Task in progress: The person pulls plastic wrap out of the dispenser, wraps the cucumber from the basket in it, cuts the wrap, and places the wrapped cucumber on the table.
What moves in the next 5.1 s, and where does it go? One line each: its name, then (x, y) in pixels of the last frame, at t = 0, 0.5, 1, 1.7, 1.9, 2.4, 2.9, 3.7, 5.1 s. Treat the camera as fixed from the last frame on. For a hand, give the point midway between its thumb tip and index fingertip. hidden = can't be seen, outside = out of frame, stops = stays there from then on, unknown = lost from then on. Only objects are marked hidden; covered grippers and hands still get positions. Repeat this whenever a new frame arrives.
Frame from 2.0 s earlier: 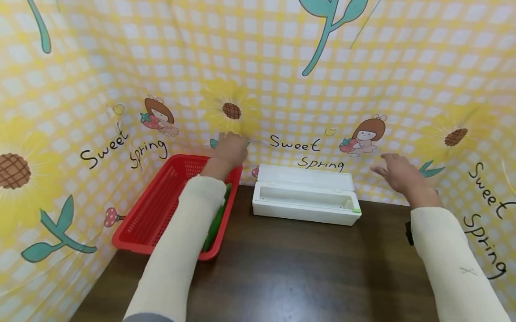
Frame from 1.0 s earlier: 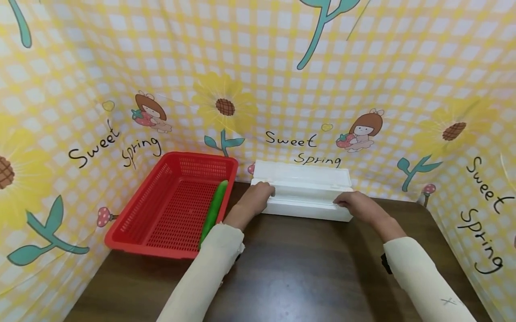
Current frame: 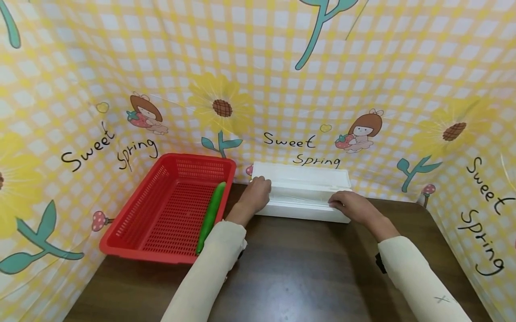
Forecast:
clear plastic wrap sheet: (300, 197) (300, 195) (301, 193) (303, 194) (303, 193) (304, 194) (305, 195) (308, 199) (302, 247)
left hand: (260, 191) (258, 192) (259, 193) (260, 188) (258, 188) (257, 186) (254, 188) (250, 191) (250, 283)
right hand: (320, 204) (323, 203) (323, 201) (329, 201) (330, 200) (335, 200) (340, 201) (352, 205) (336, 303)

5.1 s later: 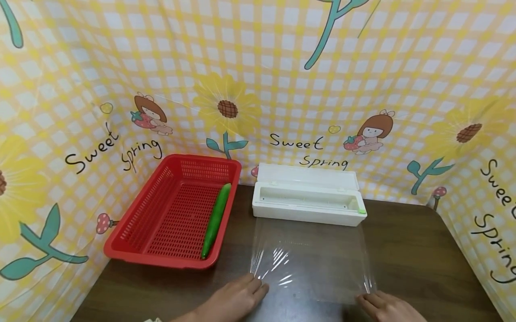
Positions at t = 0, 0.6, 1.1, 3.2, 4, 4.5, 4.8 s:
green cucumber: (215, 219) (215, 219) (215, 219) (215, 219) (217, 219) (213, 216) (210, 207)
left hand: (256, 289) (253, 290) (248, 295) (209, 205) (215, 222) (206, 218) (202, 207)
right hand: (345, 311) (332, 311) (331, 311) (335, 308) (333, 307) (333, 309) (328, 303)

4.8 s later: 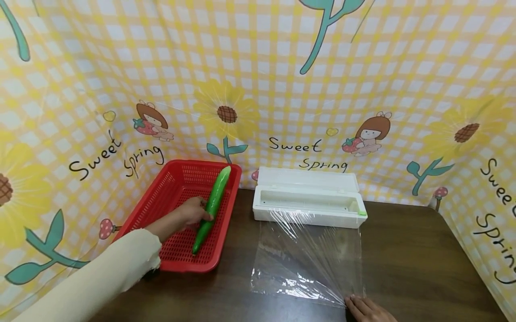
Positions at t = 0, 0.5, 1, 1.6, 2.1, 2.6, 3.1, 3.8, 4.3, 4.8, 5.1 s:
green cucumber: (211, 210) (208, 200) (217, 184) (244, 193) (278, 205) (308, 225) (320, 241) (314, 267) (313, 272) stops
left hand: (203, 210) (201, 197) (207, 185) (234, 193) (263, 207) (290, 225) (300, 239) (297, 262) (296, 266) (298, 267) (299, 269)
right hand: (329, 306) (333, 311) (333, 312) (333, 311) (332, 312) (333, 312) (333, 313) (333, 312) (334, 310) (345, 288) (341, 282)

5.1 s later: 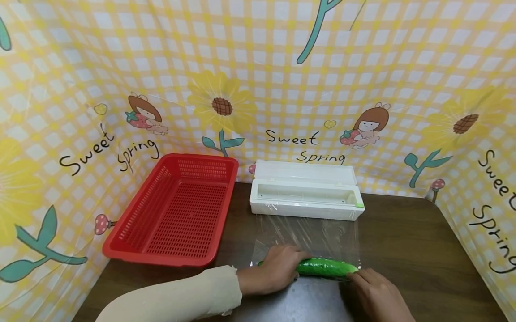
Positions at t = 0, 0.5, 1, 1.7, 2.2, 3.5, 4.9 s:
left hand: (296, 263) (296, 259) (297, 263) (284, 261) (281, 258) (292, 261) (289, 252)
right hand: (338, 275) (336, 268) (335, 265) (334, 264) (335, 263) (336, 258) (320, 258)

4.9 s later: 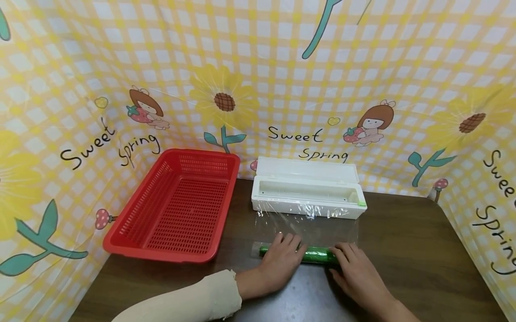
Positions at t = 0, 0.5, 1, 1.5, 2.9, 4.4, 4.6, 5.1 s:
right hand: (321, 256) (323, 254) (321, 256) (323, 251) (321, 247) stops

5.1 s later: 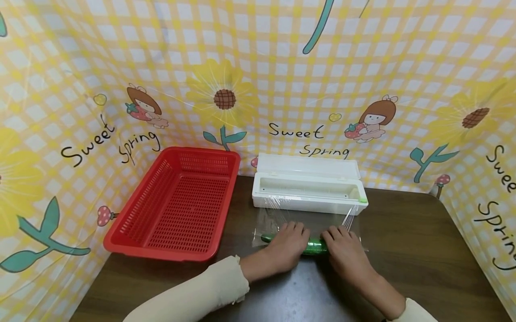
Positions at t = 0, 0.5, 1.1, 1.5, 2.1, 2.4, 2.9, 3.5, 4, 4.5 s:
green cucumber: (312, 244) (311, 243) (311, 243) (310, 243) (314, 241) (314, 240) (311, 238) (312, 236) stops
left hand: (291, 241) (291, 241) (293, 241) (298, 226) (296, 237) (296, 236) (298, 237) (295, 232) stops
right hand: (318, 242) (313, 242) (315, 242) (315, 244) (314, 242) (313, 237) (312, 236) (312, 234) (310, 231) (309, 229)

